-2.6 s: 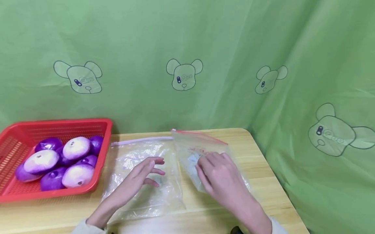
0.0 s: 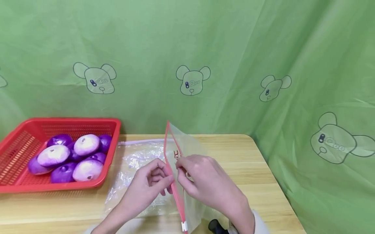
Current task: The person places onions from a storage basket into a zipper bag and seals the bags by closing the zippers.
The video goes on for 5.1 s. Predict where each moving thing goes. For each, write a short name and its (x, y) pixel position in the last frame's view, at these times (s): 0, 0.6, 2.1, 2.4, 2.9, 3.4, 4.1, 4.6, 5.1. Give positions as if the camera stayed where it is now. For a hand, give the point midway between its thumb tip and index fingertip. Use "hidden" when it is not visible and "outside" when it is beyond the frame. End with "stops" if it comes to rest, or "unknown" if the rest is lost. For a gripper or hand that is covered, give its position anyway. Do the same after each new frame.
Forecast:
printed bag with red zipper: (186, 179) (185, 168) (179, 162) (179, 162) (177, 158) (182, 160) (184, 161) (188, 159) (199, 164)
purple and white onion: (88, 170) (88, 170) (88, 170) (88, 170) (88, 170) (88, 170) (88, 168) (88, 166) (90, 163)
left hand: (180, 175) (170, 167) (167, 162) (167, 163) (162, 161) (166, 165) (130, 148) (112, 155) (111, 157)
right hand: (190, 170) (209, 153) (191, 160) (189, 156) (195, 157) (196, 158) (201, 154) (203, 151) (214, 153)

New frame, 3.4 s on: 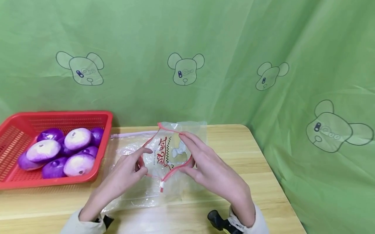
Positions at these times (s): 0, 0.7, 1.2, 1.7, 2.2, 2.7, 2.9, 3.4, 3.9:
printed bag with red zipper: (175, 153) (177, 155) (181, 152) (192, 157) (190, 157) (190, 158) (187, 156) (180, 159) (171, 162)
purple and white onion: (79, 165) (79, 163) (78, 162) (80, 159) (81, 142) (100, 136) (106, 138) (128, 147) (152, 161)
left hand: (159, 159) (121, 142) (104, 149) (103, 151) (99, 136) (111, 133) (117, 135) (139, 148) (162, 161)
right hand: (188, 151) (193, 147) (196, 144) (208, 146) (205, 146) (203, 147) (202, 147) (195, 150) (185, 155)

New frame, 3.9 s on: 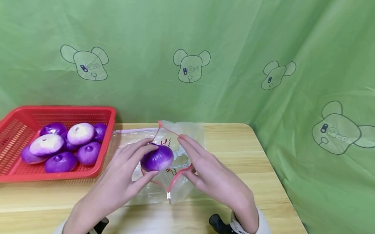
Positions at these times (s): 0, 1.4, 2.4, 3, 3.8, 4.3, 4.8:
purple and white onion: (157, 159) (189, 168) (190, 168) (193, 167) (196, 171) stops
purple and white onion: (81, 134) (81, 134) (83, 133) (86, 139) (94, 132) (106, 132) (122, 140)
left hand: (167, 159) (152, 152) (101, 132) (101, 137) (109, 129) (118, 130) (132, 140)
right hand: (190, 153) (199, 149) (197, 151) (200, 150) stops

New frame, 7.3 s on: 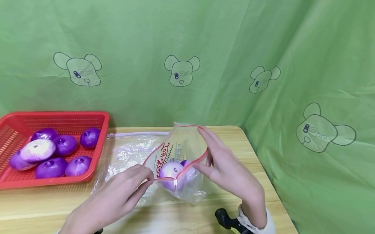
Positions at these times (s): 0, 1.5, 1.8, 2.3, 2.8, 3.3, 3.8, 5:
purple and white onion: (187, 169) (193, 163) stops
purple and white onion: (172, 175) (181, 170) stops
purple onion: (79, 166) (79, 166) (79, 166) (83, 159) (84, 157) (87, 149) (87, 137) (132, 145)
left hand: (164, 183) (107, 142) (102, 150) (100, 158) (99, 152) (100, 145) (98, 135) (135, 148)

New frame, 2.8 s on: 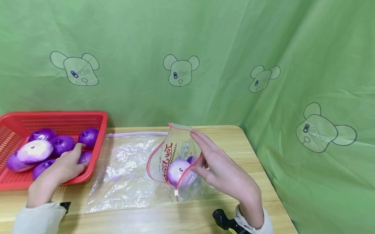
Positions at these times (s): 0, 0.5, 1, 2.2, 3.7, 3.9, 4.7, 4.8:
printed bag with red zipper: (180, 162) (180, 163) (180, 163) (180, 164) (175, 169) (178, 164) stops
purple and white onion: (192, 164) (192, 164) (192, 164) (192, 164) hidden (183, 162) (186, 165) (186, 164)
purple and white onion: (180, 173) (180, 173) (180, 173) (180, 174) (172, 181) (174, 177) stops
purple onion: (81, 159) (84, 151) (84, 139) (120, 151) (174, 156) (181, 145) (186, 146) (186, 147)
left hand: (97, 153) (98, 146) (96, 136) (133, 149) (170, 170) (166, 170) (167, 182) (167, 182)
right hand: (200, 148) (201, 149) (200, 149) (200, 150) (191, 152) (195, 148) (197, 143) (199, 142)

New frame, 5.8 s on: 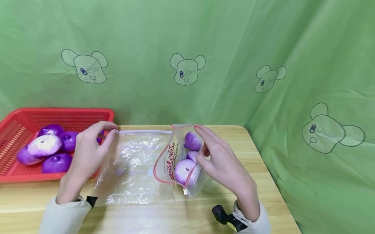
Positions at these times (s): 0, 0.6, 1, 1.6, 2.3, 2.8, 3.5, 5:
purple onion: (98, 135) (98, 135) (98, 135) (98, 135) (94, 135) (90, 139) (87, 148) (98, 131)
left hand: (126, 129) (106, 129) (109, 135) (110, 144) (106, 142) (104, 141) (104, 146) (115, 131)

